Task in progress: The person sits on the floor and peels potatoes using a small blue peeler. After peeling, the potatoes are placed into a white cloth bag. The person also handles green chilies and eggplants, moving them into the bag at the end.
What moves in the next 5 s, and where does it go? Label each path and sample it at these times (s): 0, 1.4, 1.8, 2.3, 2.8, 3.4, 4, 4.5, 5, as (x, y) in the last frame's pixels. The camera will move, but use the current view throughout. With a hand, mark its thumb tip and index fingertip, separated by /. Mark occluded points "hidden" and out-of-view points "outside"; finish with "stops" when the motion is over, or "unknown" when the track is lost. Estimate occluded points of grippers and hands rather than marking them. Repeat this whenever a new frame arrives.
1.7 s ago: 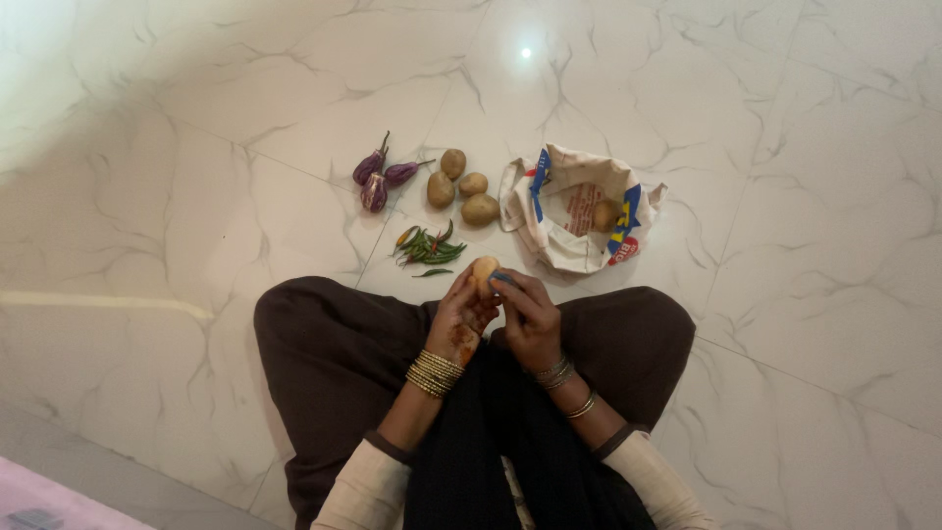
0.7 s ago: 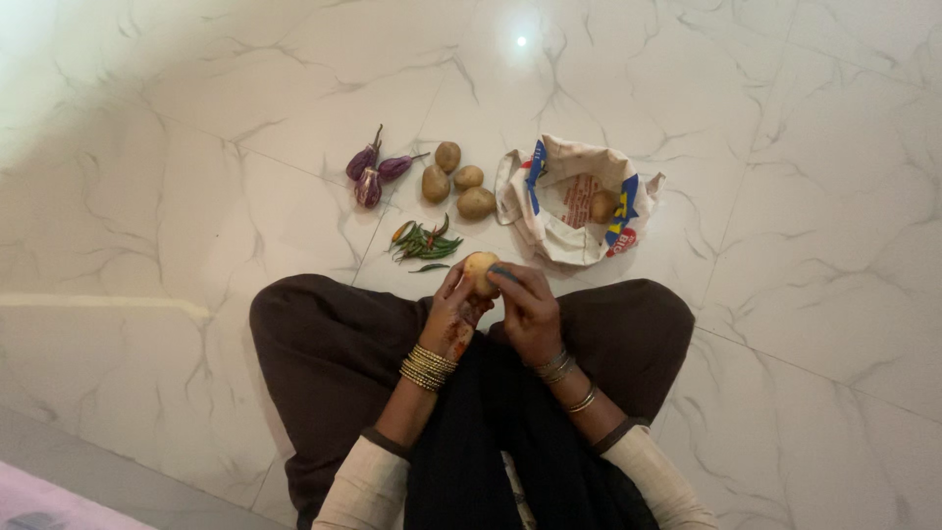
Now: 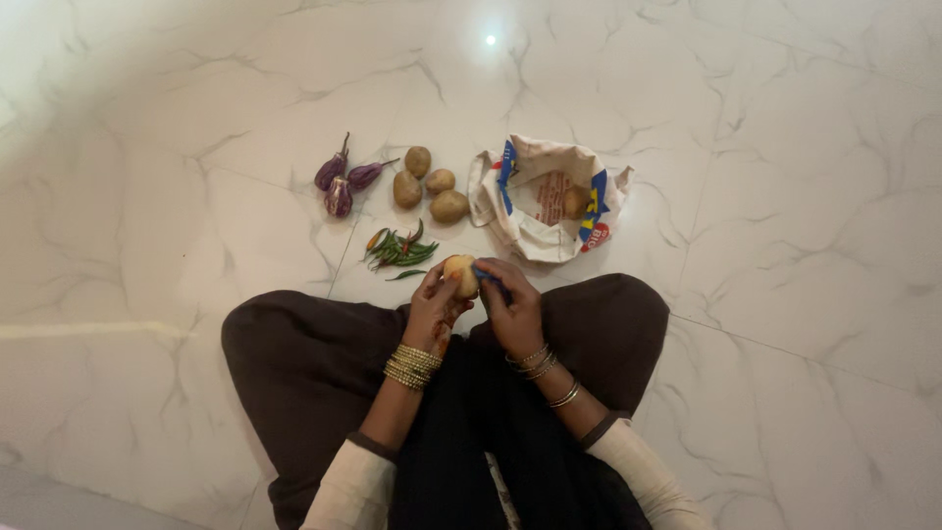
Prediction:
pale round potato: (461, 274) (553, 211) (553, 211) hidden hidden hidden hidden hidden hidden
brown oval potato: (449, 206) (480, 213) (520, 218) (550, 219) (550, 219) (550, 219) (550, 219) (550, 219) hidden
handful of three potatoes: (419, 178) (419, 178) (419, 178) (419, 189) (444, 196) (540, 192) (567, 190) stops
bunch of green chilies: (400, 250) (400, 250) (400, 250) (400, 250) (400, 250) (400, 250) (406, 260) (428, 250) (526, 203)
small blue cloth: (481, 272) (516, 237) (549, 231) (514, 222) (475, 213) (559, 208) (484, 227) (441, 263) (541, 213)
left hand: (455, 273)/(459, 259) (485, 221)/(476, 199) (537, 223)/(516, 214) (464, 160)/(438, 134) (464, 198)/(451, 186) (545, 191)/(535, 184) (409, 275)/(382, 226) (427, 262)/(425, 233) (521, 215)/(529, 174)
right hand: (489, 282)/(484, 264) (513, 230)/(514, 214) (547, 223)/(556, 210) (512, 215)/(517, 197) (467, 213)/(479, 178) (540, 195)/(558, 178) (473, 217)/(479, 209) (433, 259)/(433, 235) (538, 209)/(541, 185)

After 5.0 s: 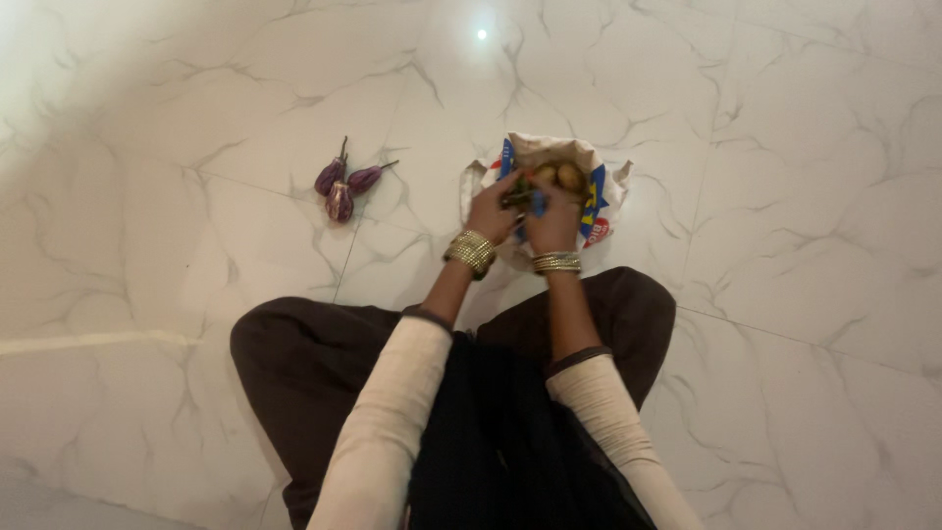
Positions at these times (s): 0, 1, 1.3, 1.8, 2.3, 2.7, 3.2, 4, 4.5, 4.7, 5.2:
bunch of green chilies: (520, 196) (551, 210) stops
long-stemmed purple eggplant: (330, 175) (345, 173) (388, 233) (396, 293) (467, 232) (546, 174) (556, 169) stops
striped purple eggplant: (340, 202) (357, 195) (398, 254) (424, 302) (483, 255) (551, 245) (545, 248) (549, 251) (547, 242) (548, 233) (548, 244)
small purple eggplant: (364, 178) (365, 174) (409, 218) (442, 228) (496, 220) (577, 197) stops
small blue cloth: (536, 205) (369, 187) (413, 229) (443, 248) (503, 241) (590, 225) (598, 244) (556, 253) (546, 250) (546, 239) (543, 249)
white printed cloth bag: (552, 194) (552, 194) (552, 194) (552, 194) (552, 194) (568, 204) (580, 193) stops
left hand: (516, 208)/(520, 167) (368, 204)/(347, 169) (414, 249)/(388, 226) (411, 268)/(406, 265) (471, 224)/(469, 221) (550, 198)/(523, 177) (534, 243)/(514, 214) (543, 253)/(545, 250) (535, 235)/(528, 219) (541, 245)/(518, 221) (536, 245)/(531, 227)
right hand: (532, 201)/(533, 177) (371, 191)/(360, 154) (415, 226)/(407, 207) (433, 249)/(435, 224) (488, 232)/(483, 213) (596, 201)/(598, 176) (615, 200)/(612, 193) (567, 241)/(565, 218) (553, 257)/(551, 225) (557, 240)/(560, 223) (545, 253)/(554, 220)

